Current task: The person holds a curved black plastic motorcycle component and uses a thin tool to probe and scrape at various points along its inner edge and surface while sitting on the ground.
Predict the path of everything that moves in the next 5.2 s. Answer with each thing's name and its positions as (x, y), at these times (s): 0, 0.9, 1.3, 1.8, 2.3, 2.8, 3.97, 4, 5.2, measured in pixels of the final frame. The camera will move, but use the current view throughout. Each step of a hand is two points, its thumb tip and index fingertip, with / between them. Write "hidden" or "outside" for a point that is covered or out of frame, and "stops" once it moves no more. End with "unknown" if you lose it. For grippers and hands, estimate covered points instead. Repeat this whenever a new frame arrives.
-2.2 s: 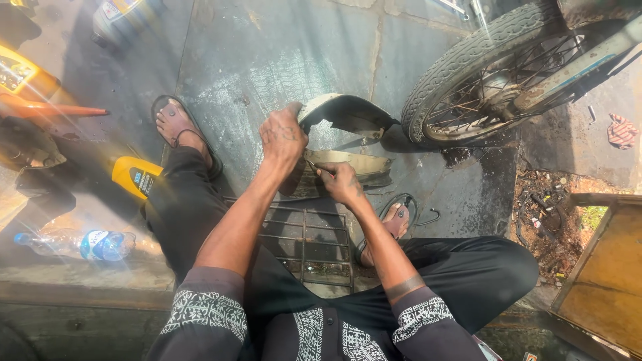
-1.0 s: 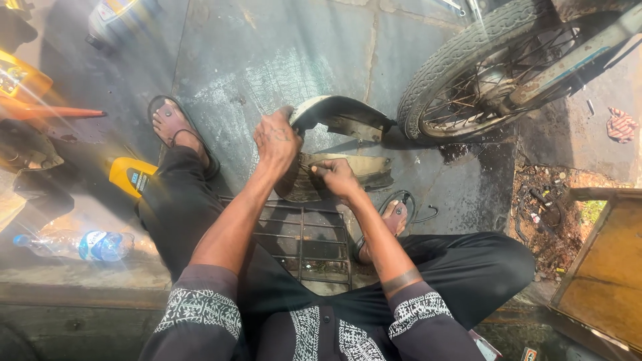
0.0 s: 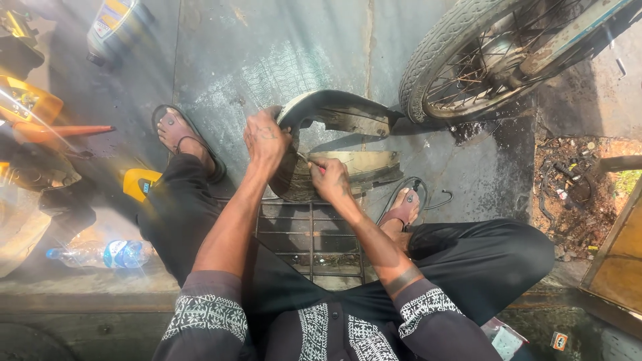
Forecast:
curved black and white plastic motorcycle cowl: (323, 142) (330, 145) (329, 145) (330, 147) (347, 142) (345, 80) (272, 139) (268, 141) (270, 129)
thin metal scraping tool with red handle: (311, 163) (312, 173) (316, 171) (325, 168) (332, 155) (442, 108) (340, 156) (337, 157) (325, 165)
left hand: (287, 127)/(281, 106) (287, 129)/(282, 111) (287, 130)/(279, 108) (287, 136)/(282, 118) (323, 159)/(317, 116) (342, 133)/(354, 48) (215, 146)/(219, 123) (214, 146)/(216, 125) (212, 128)/(180, 106)
right hand: (310, 164)/(309, 157) (314, 173)/(308, 167) (319, 174)/(313, 167) (328, 172)/(326, 164) (331, 156)/(329, 149) (441, 113)/(442, 99) (343, 162)/(343, 154) (339, 164)/(339, 157) (327, 171)/(329, 165)

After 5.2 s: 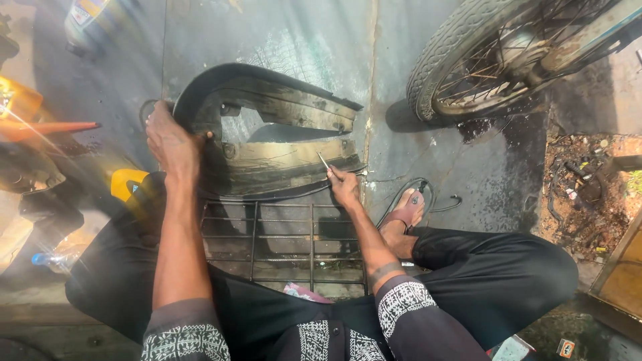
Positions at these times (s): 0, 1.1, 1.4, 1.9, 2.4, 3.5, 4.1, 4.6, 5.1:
thin metal scraping tool with red handle: (327, 166) (345, 161) (326, 161) (346, 168) (328, 170) (331, 168) (329, 167) (336, 172) (344, 170)
left hand: (208, 131)/(173, 109) (196, 119)/(178, 109) (198, 125)/(176, 111) (200, 118)/(181, 112) (206, 123)/(179, 109) (199, 121)/(181, 112) (195, 119)/(182, 109) (197, 119)/(182, 109) (183, 112)/(179, 111)
right hand: (329, 173)/(331, 166) (346, 163)/(345, 163) (326, 164)/(328, 158) (345, 171)/(346, 165) (330, 177)/(330, 170) (333, 181)/(337, 170) (329, 180)/(331, 169) (336, 182)/(339, 173) (342, 180)/(345, 172)

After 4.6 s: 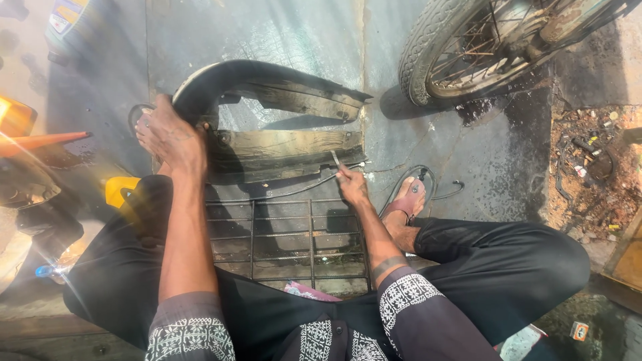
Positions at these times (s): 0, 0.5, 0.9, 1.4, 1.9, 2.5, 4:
thin metal scraping tool with red handle: (337, 163) (346, 161) (330, 164) (327, 163) (335, 160) (324, 155) (336, 162)
left hand: (189, 119)/(172, 110) (173, 113)/(169, 112) (187, 113)/(176, 112) (172, 111)/(173, 111) (176, 110)/(173, 109) (174, 112)/(174, 114) (187, 116)/(173, 111)
right hand: (338, 174)/(340, 164) (344, 171)/(347, 163) (333, 173)/(334, 165) (330, 175)/(329, 168) (335, 166)/(336, 157) (325, 160)/(325, 151) (336, 170)/(338, 162)

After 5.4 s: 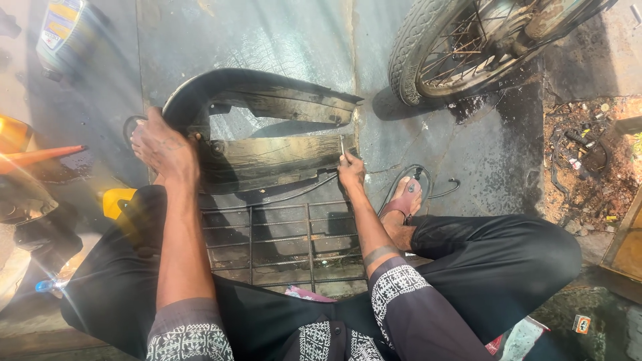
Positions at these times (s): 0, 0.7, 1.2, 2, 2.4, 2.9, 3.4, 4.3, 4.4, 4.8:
thin metal scraping tool with red handle: (343, 150) (341, 152) (323, 151) (308, 158) (295, 158) (300, 158) (316, 153) (317, 160) (321, 159) (316, 159)
right hand: (342, 157)/(344, 151) (339, 156)/(342, 149) (323, 155)/(326, 150) (304, 159)/(307, 153) (294, 162)/(296, 157) (298, 162)/(300, 154) (312, 155)/(315, 150) (312, 161)/(311, 162) stops

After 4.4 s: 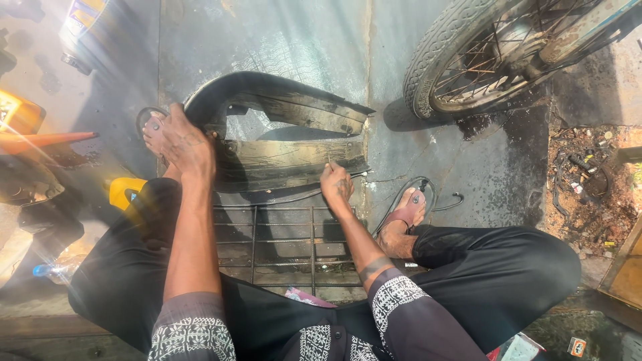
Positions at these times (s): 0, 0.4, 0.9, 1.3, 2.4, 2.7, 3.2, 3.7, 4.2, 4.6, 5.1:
thin metal scraping tool with red handle: (330, 162) (325, 162) (336, 163) (333, 163) (309, 163) (302, 161) (307, 162) (328, 161) (320, 164) (318, 166) (292, 174)
left hand: (182, 117)/(183, 116) (183, 117)/(184, 115) (182, 119)/(183, 115) (187, 118)/(185, 114) (193, 118)/(190, 114) (193, 116)/(192, 116) (197, 117)/(190, 113) (197, 118)/(186, 112) (194, 115)/(187, 111) (188, 111)/(188, 108) (193, 114)/(190, 110)
right hand: (323, 163)/(325, 161) (321, 163)/(322, 162) (333, 165)/(333, 167) (330, 166)/(333, 165) (308, 164)/(311, 161) (303, 166)/(303, 160) (305, 165)/(306, 163) (325, 164)/(326, 164) (317, 164)/(316, 167) (316, 166)/(317, 165) (295, 173)/(298, 167)

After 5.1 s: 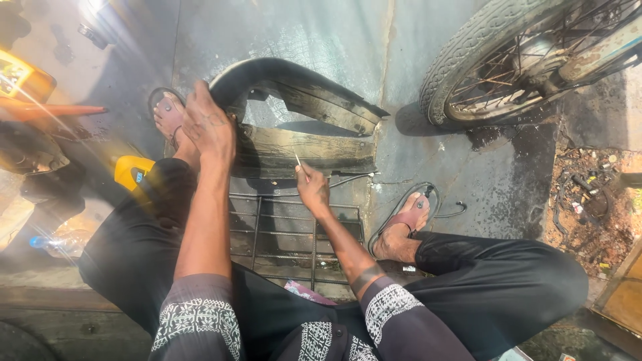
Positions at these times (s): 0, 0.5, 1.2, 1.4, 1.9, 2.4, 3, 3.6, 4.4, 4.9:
thin metal scraping tool with red handle: (300, 165) (309, 162) (335, 162) (298, 163) (320, 163) (332, 162) (290, 160) (326, 163) (321, 163) (315, 162)
left hand: (209, 97)/(207, 92) (209, 96)/(209, 91) (211, 95)/(204, 86) (216, 94)/(205, 87) (217, 96)/(205, 81) (215, 96)/(207, 85) (215, 97)/(207, 87) (217, 99)/(205, 87) (221, 102)/(205, 86) (224, 105)/(206, 85)
right hand: (303, 165)/(306, 159) (307, 165)/(311, 161) (329, 169)/(336, 160) (297, 174)/(301, 161) (316, 170)/(322, 161) (327, 169)/(334, 163) (292, 174)/(294, 162) (323, 169)/(328, 158) (318, 170)/(323, 162) (311, 167)/(313, 156)

